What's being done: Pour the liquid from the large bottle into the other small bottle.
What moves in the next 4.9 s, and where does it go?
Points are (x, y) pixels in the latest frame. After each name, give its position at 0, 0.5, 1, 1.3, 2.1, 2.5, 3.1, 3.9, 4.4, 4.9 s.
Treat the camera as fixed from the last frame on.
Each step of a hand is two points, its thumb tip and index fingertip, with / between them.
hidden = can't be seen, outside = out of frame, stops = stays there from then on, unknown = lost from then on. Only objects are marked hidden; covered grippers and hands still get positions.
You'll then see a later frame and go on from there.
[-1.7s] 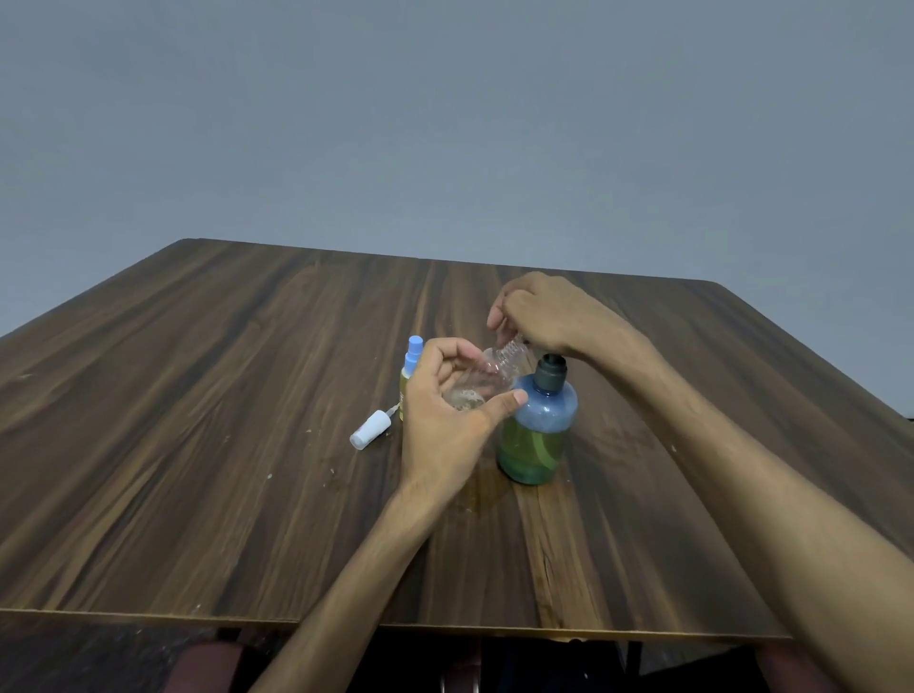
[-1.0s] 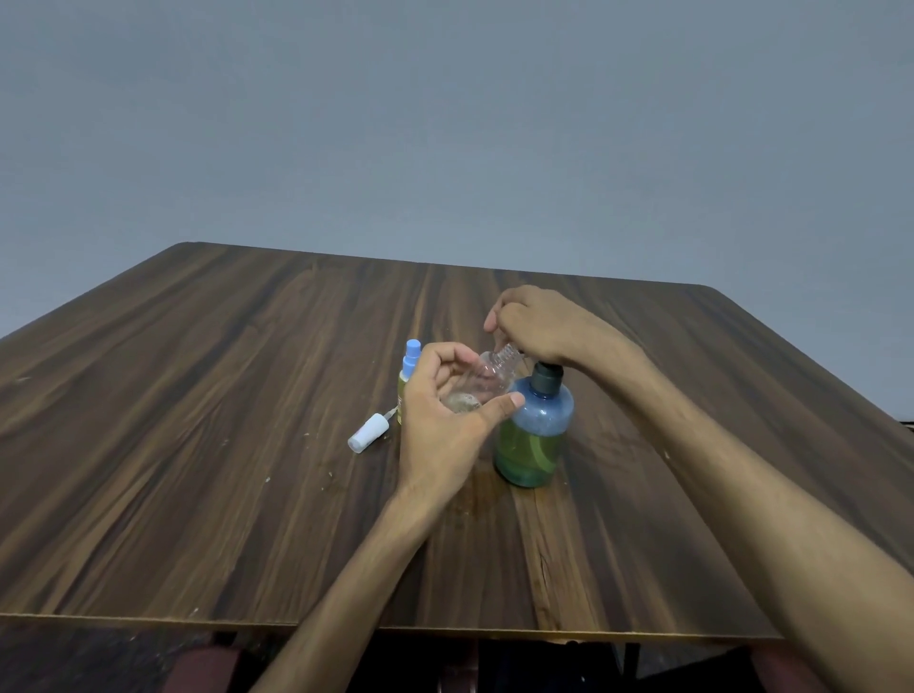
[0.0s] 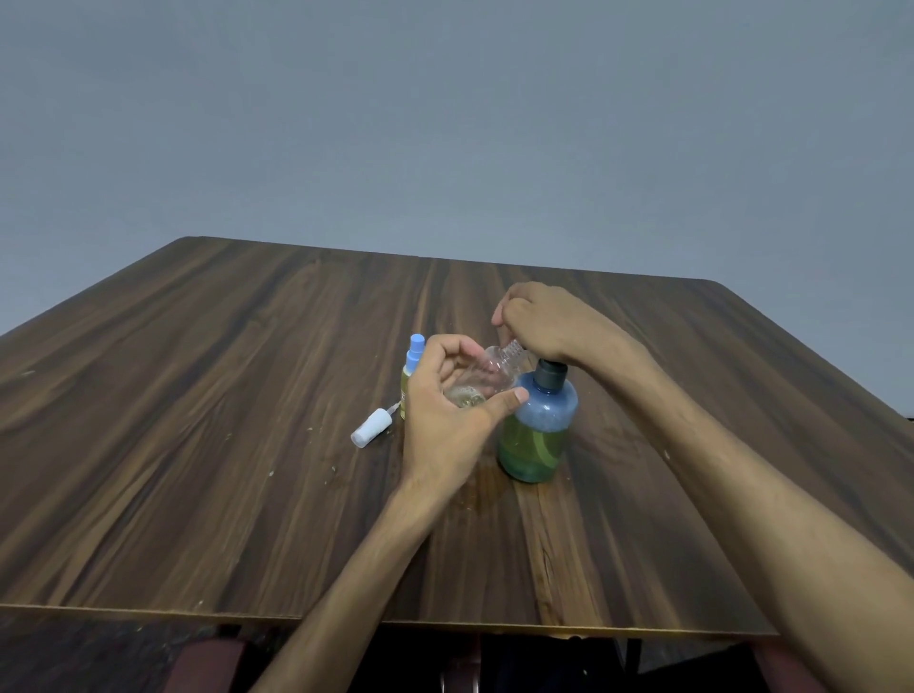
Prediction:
right hand: (512, 309)/(495, 329) (509, 305)/(499, 326) (514, 307)/(504, 323) (510, 306)/(501, 321) (511, 306)/(501, 313) stops

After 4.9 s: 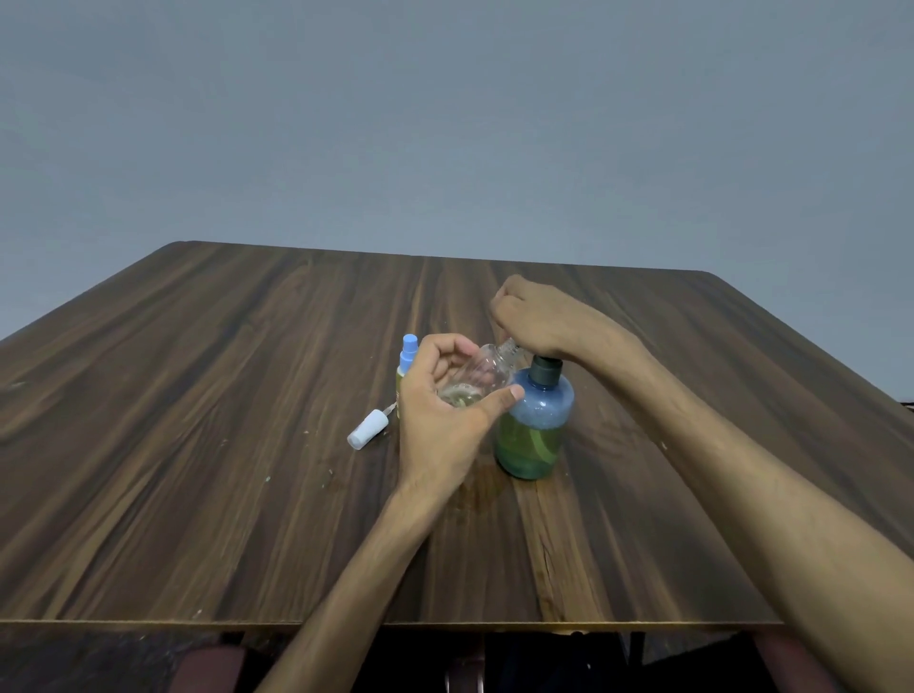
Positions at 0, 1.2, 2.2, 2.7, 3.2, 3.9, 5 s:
right hand: (500, 300)/(496, 308) (503, 301)/(490, 319) (521, 302)/(526, 311) (519, 302)/(523, 317) (521, 297)/(526, 309) (517, 305)/(522, 324) (506, 301)/(494, 323)

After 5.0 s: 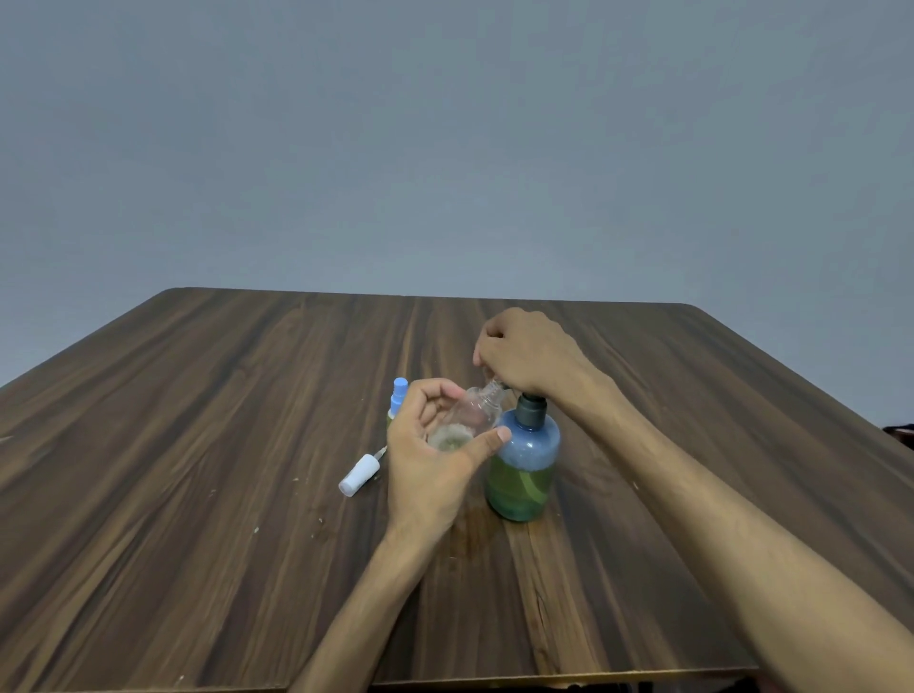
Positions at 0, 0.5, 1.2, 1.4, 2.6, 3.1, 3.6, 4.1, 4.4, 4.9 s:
right hand: (491, 344)/(481, 365) (496, 342)/(483, 356) (500, 343)/(492, 361) (498, 350)/(489, 368) (500, 338)/(483, 346) (503, 331)/(484, 340) (501, 338)/(482, 344) (501, 340)/(482, 349) (497, 335)/(481, 343) (499, 347)/(478, 358)

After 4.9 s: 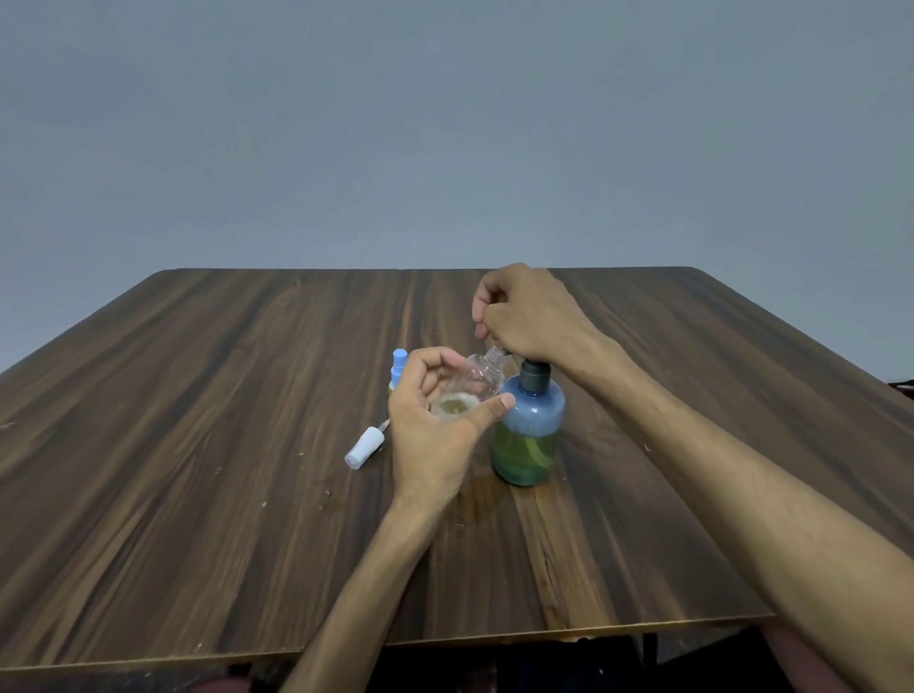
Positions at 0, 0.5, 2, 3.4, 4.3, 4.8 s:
right hand: (499, 313)/(478, 326) (498, 311)/(479, 323) (509, 296)/(505, 310) (505, 304)/(502, 320) (507, 316)/(502, 330) (516, 304)/(512, 320)

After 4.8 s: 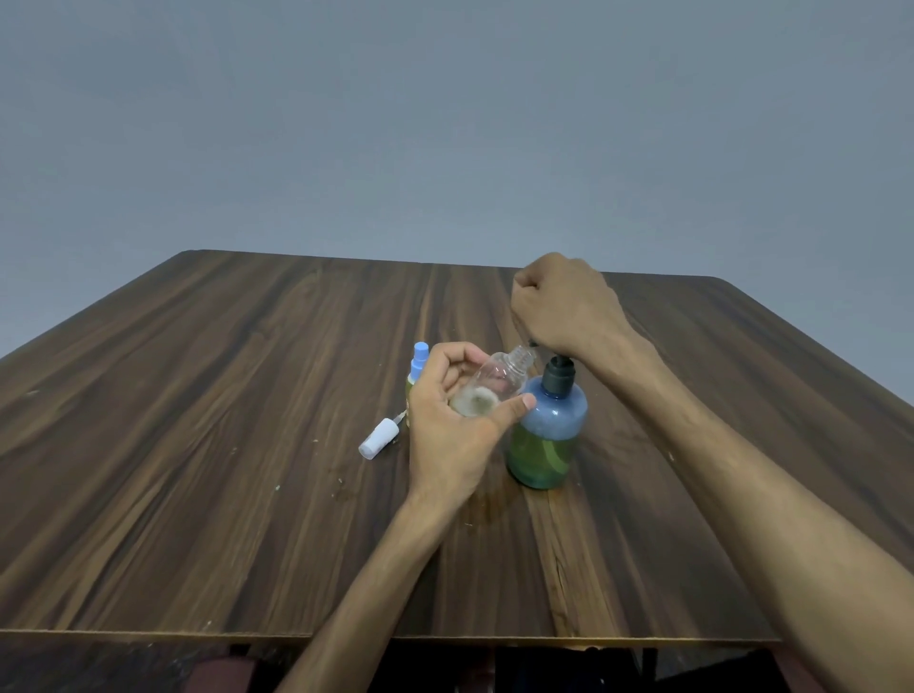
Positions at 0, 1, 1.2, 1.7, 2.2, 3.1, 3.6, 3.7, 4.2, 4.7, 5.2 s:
right hand: (542, 304)/(536, 320) (538, 316)/(536, 328) (542, 310)/(534, 325) (542, 301)/(529, 314) (531, 311)/(518, 328) (508, 302)/(488, 326) (521, 298)/(517, 319) (515, 307)/(519, 320) (516, 294)/(515, 308) (515, 304)/(510, 323) (515, 303)/(518, 319)

